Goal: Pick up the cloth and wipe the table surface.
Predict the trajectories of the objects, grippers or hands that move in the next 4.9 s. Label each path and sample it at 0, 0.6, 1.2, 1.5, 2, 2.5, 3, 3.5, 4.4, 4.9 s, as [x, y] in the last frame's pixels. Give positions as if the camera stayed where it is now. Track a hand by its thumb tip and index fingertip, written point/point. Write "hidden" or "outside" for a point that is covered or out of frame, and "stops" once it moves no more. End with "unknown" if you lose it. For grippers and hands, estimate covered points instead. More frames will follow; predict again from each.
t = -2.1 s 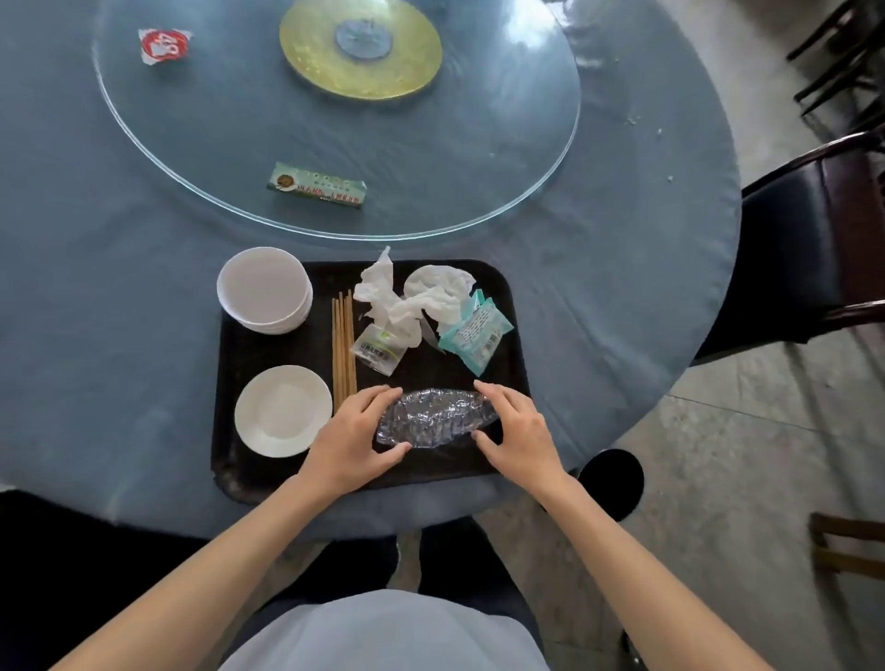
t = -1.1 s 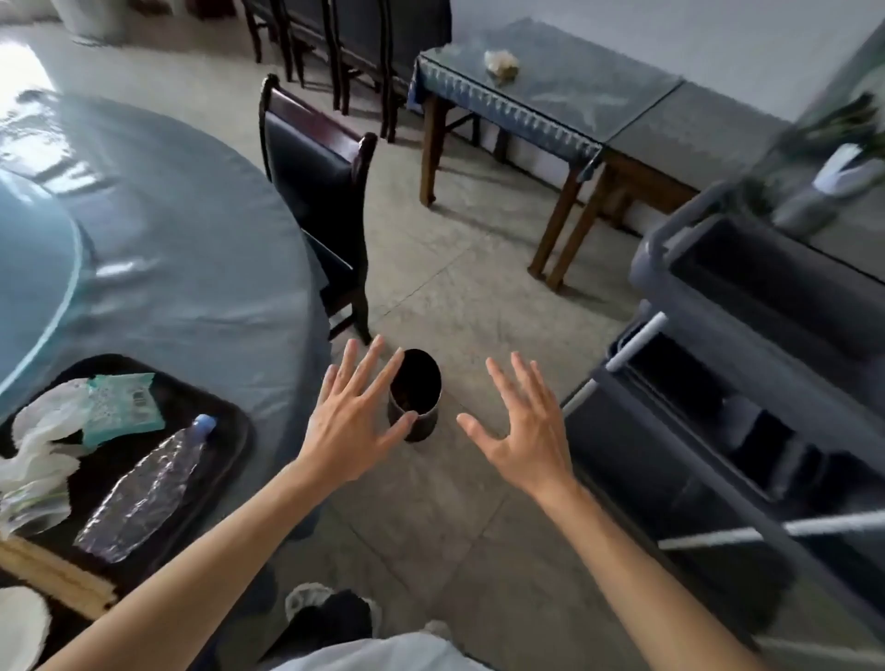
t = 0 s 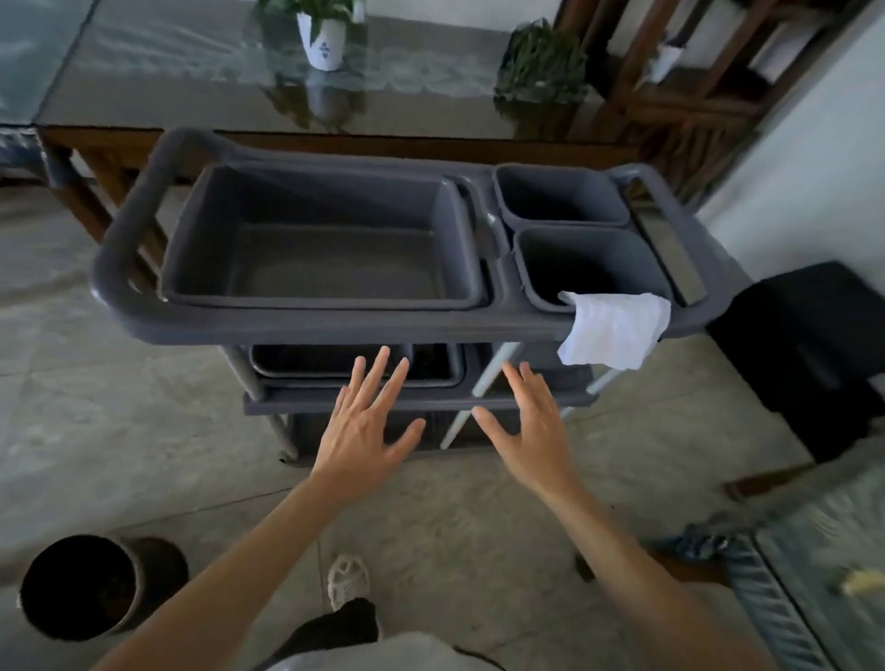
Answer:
white cloth: [614, 329] [614, 329] [617, 336] [593, 329] [468, 541] outside hidden hidden hidden hidden
left hand: [420, 420]/[403, 358] [577, 364]/[555, 346] [606, 340]/[592, 353] [578, 338]/[567, 348] [453, 618]/[440, 624] outside unknown
right hand: [478, 408]/[506, 360] [651, 355]/[678, 342] [643, 343]/[660, 321] [620, 333]/[629, 303] [500, 529]/[481, 465] outside unknown

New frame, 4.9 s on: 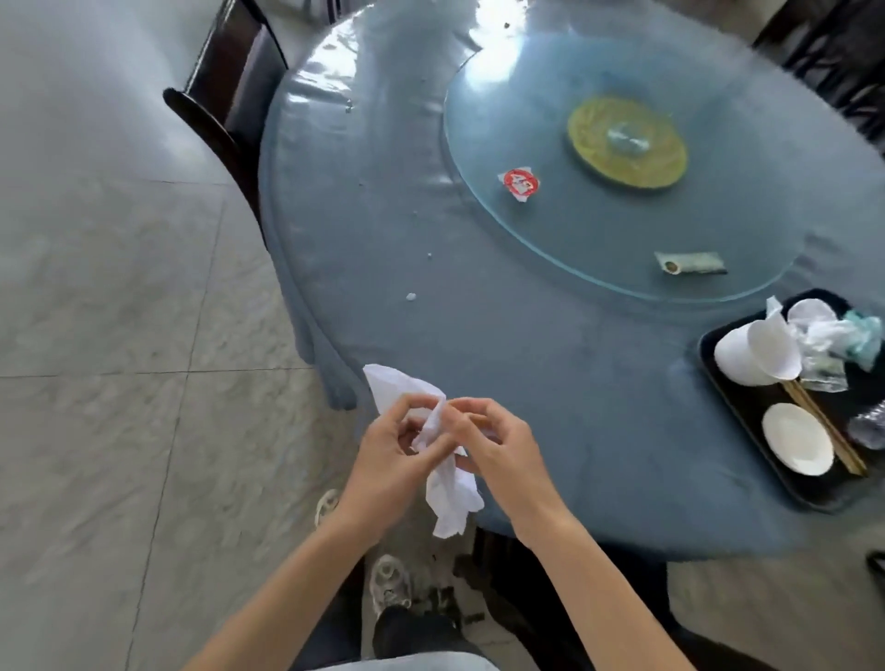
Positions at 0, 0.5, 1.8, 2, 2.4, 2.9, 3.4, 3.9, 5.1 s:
white cloth: [431, 443] [448, 375] [486, 362] [481, 362] [455, 331] [401, 254] [370, 186] [354, 123] [377, 53]
left hand: [460, 432]/[450, 408] [467, 374]/[483, 352] [499, 399]/[483, 360] [496, 399]/[468, 354] [466, 362]/[439, 318] [398, 275]/[386, 238] [369, 202]/[362, 167] [348, 138]/[348, 104] [367, 61]/[384, 39]
right hand: [446, 407]/[444, 411] [482, 357]/[471, 357] [496, 393]/[479, 360] [492, 394]/[475, 353] [464, 360]/[449, 321] [403, 280]/[396, 245] [370, 206]/[369, 175] [349, 141]/[354, 112] [368, 66]/[388, 47]

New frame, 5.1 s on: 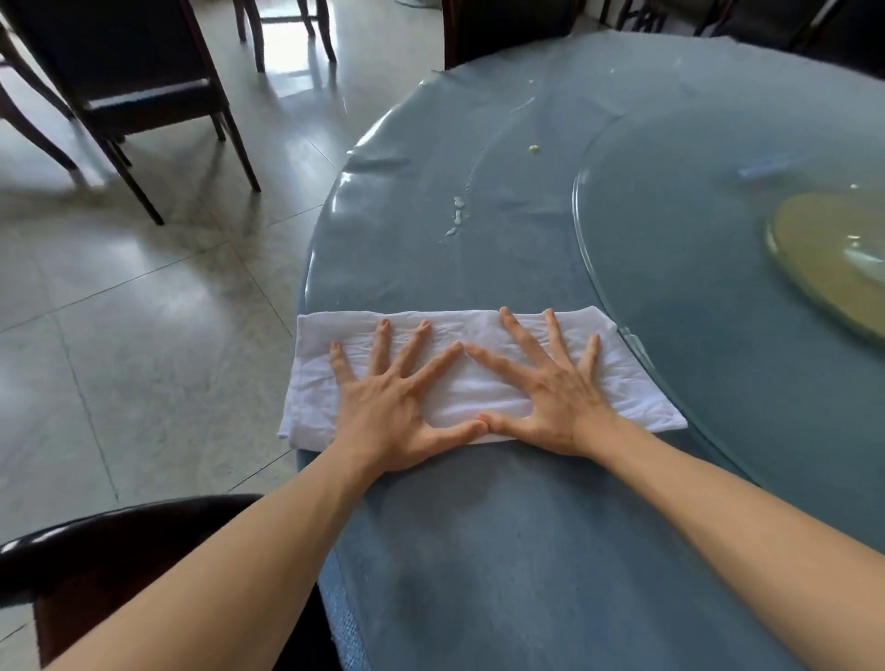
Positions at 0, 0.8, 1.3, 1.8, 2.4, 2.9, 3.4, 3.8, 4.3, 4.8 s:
white cloth: [473, 376] [447, 286] [445, 196] [474, 148] [517, 94] [552, 72] [583, 56] [621, 50] [666, 47] [711, 50]
left hand: [483, 418]/[457, 332] [447, 313]/[444, 249] [436, 206]/[448, 167] [464, 153]/[481, 124] [508, 97]/[527, 79] [540, 73]/[564, 61] [571, 58]/[598, 50] [606, 51]/[636, 46] [649, 44]/[682, 45] [694, 44]/[729, 48]
right hand: [478, 421]/[474, 342] [447, 318]/[458, 259] [437, 214]/[459, 179] [465, 160]/[489, 132] [506, 106]/[532, 87] [540, 80]/[568, 68] [571, 58]/[599, 52] [608, 51]/[636, 45] [650, 50]/[682, 47] [696, 52]/[727, 52]

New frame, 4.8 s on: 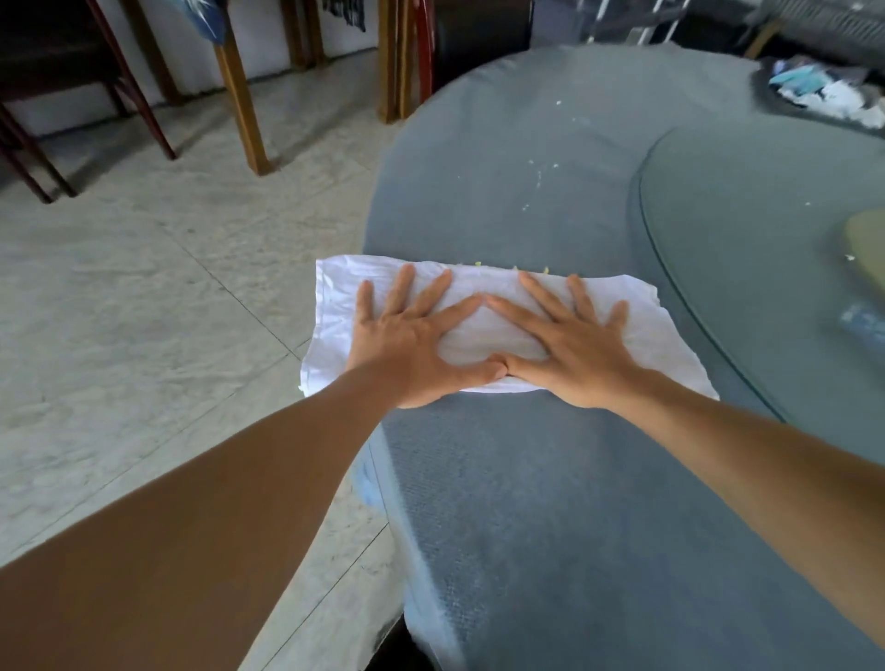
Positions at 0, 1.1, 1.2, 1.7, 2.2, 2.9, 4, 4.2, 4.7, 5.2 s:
white cloth: [498, 328] [505, 167] [511, 156] [542, 108] [573, 86] [633, 66] [694, 63] stops
left hand: [503, 365]/[479, 288] [495, 177]/[504, 145] [501, 164]/[509, 135] [533, 112]/[547, 95] [563, 87]/[582, 77] [621, 63]/[643, 60] [687, 54]/[713, 59] [689, 53]/[713, 58] [686, 59]/[708, 66] [680, 54]/[704, 66]
right hand: [497, 358]/[494, 297] [497, 180]/[513, 151] [501, 166]/[518, 141] [535, 109]/[554, 100] [565, 85]/[588, 84] [625, 60]/[648, 64] [688, 60]/[714, 64] [687, 64]/[715, 64] [686, 68]/[714, 68] [681, 58]/[698, 68]

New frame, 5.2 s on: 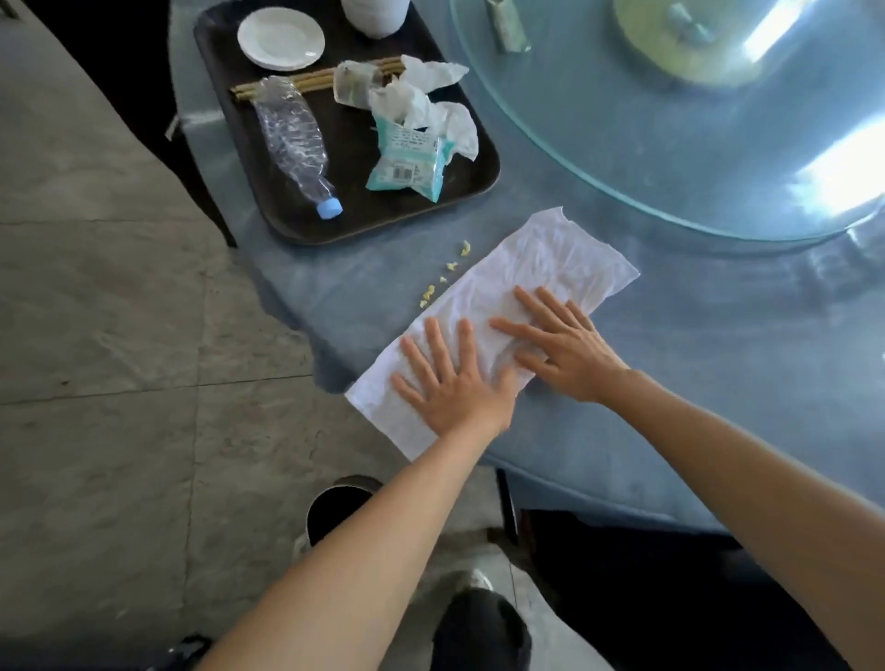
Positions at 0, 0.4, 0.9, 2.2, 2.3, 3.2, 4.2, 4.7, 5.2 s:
white cloth: [491, 329] [511, 348] [524, 335] [696, 157] [734, 123] [662, 208] [675, 175] [757, 15] [661, 46]
left hand: [512, 359]/[460, 320] [508, 382]/[485, 358] [505, 306]/[488, 309] [648, 123]/[667, 73] [683, 89]/[699, 28] [616, 168]/[628, 169] [682, 128]/[677, 153] [589, 85]/[581, 62] [574, 85]/[575, 62]
right hand: [520, 352]/[497, 319] [559, 376]/[523, 337] [553, 349]/[554, 357] [738, 205]/[757, 195] [785, 158]/[808, 156] [711, 225]/[749, 195] [680, 208]/[674, 143] [766, 33]/outside [660, 52]/[669, 33]

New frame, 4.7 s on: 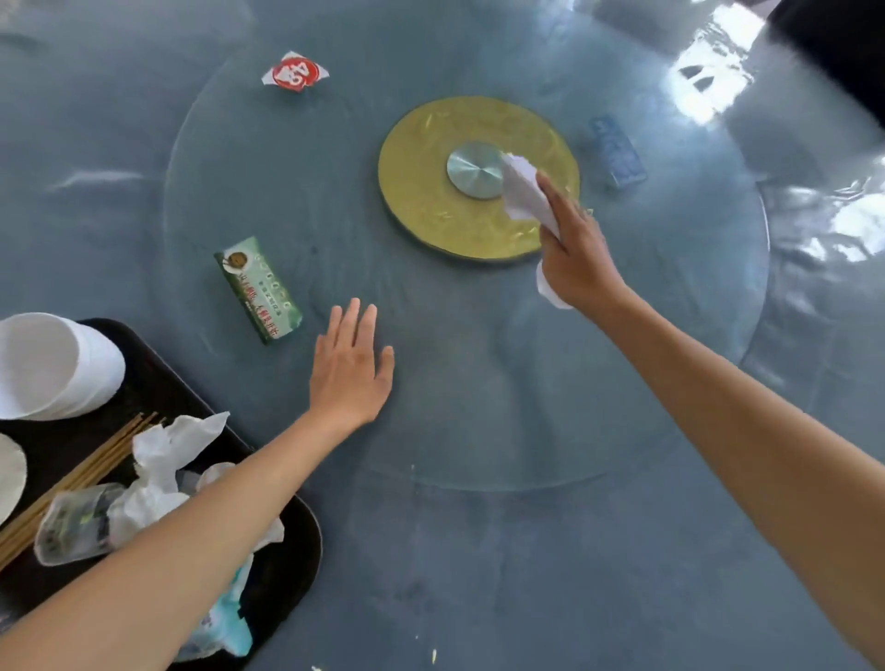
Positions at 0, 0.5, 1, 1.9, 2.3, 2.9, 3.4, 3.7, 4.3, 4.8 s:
white cloth: [534, 214] [450, 233] [401, 420] [428, 387] [518, 180] [424, 475] [514, 245] [465, 378] [572, 250] [448, 481]
left hand: [384, 348]/[365, 311] [368, 348]/[358, 308] [325, 319]/[321, 282] [344, 281]/[342, 246] [422, 300]/[406, 264] [369, 284]/[377, 252] [409, 307]/[416, 271] [393, 312]/[405, 268] [440, 317]/[436, 278] [403, 305]/[407, 270]
right hand: [553, 236]/[542, 183] [452, 245]/[453, 212] [408, 410]/[393, 393] [455, 385]/[416, 367] [533, 172]/[521, 146] [443, 462]/[407, 453] [524, 242]/[506, 221] [487, 372]/[457, 357] [583, 239]/[569, 223] [482, 471]/[432, 465]

